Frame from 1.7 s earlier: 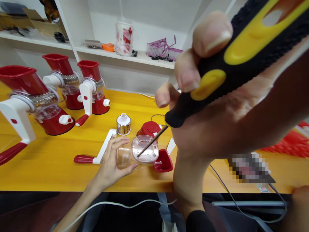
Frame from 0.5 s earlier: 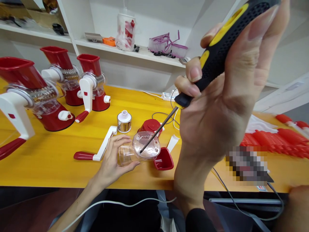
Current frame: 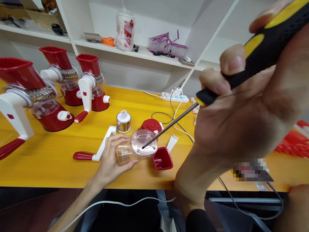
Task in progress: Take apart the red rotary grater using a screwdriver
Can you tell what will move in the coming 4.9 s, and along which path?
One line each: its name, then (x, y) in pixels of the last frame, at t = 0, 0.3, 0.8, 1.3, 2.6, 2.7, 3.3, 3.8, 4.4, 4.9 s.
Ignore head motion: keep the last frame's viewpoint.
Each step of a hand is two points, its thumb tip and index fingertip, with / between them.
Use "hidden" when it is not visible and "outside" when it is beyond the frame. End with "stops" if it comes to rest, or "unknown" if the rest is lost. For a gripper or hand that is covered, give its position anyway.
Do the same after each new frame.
black and yellow screwdriver: (225, 82) (203, 87) (192, 86) (192, 84) (192, 83) (187, 80) (166, 93) (162, 92) (162, 90) (166, 90)
clear plastic grater housing: (136, 148) (136, 147) (136, 148) (136, 147) (136, 148) (135, 146) (121, 160) (122, 161) (124, 161) (126, 162)
left hand: (136, 158)/(127, 139) (136, 158)/(128, 140) (136, 158)/(128, 140) (136, 158)/(128, 139) (134, 162)/(123, 130) (132, 158)/(118, 128) (123, 157)/(113, 128) (124, 158)/(115, 129) (126, 159)/(116, 130) (129, 160)/(120, 132)

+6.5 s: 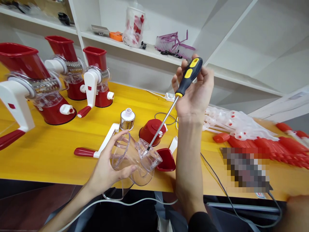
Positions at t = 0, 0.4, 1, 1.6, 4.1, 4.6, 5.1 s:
black and yellow screwdriver: (178, 96) (178, 97) (178, 96) (180, 94) hidden hidden (213, 91)
clear plastic grater housing: (132, 162) (132, 162) (132, 162) (133, 159) (143, 149) stops
left hand: (135, 163)/(128, 132) (135, 163)/(127, 132) (135, 163)/(126, 132) (135, 164)/(125, 132) (141, 163)/(130, 139) stops
right hand: (203, 61)/(196, 57) (204, 64)/(197, 59) (204, 62)/(199, 62) (209, 55)/(201, 54) unknown

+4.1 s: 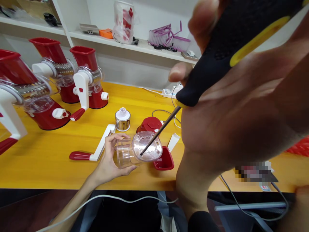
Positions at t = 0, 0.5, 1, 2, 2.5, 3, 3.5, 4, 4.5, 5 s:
black and yellow screwdriver: hidden hidden (200, 83) (206, 85) (221, 80) (235, 76) (182, 86) (182, 88) (181, 88) (173, 91)
clear plastic grater housing: (138, 150) (137, 150) (138, 150) (137, 146) (137, 146) (136, 147) (133, 145) (133, 145) (128, 148) (128, 143)
left hand: (136, 164)/(122, 141) (136, 165)/(123, 141) (136, 165)/(123, 141) (135, 163)/(122, 139) (135, 161)/(125, 138) (132, 161)/(124, 132) (132, 160)/(122, 137) (131, 160)/(121, 136) (133, 159)/(130, 132) (135, 154)/(130, 127)

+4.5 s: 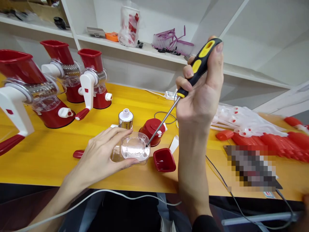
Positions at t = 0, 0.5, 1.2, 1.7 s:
black and yellow screwdriver: (185, 90) (177, 93) (180, 94) (188, 93)
left hand: (136, 159)/(134, 132) (138, 154)/(134, 128) (130, 152)/(133, 125) (135, 149)/(138, 125)
right hand: (226, 34)/(209, 40) (212, 48)/(203, 49) (215, 56)/(204, 59) (226, 56)/(220, 55)

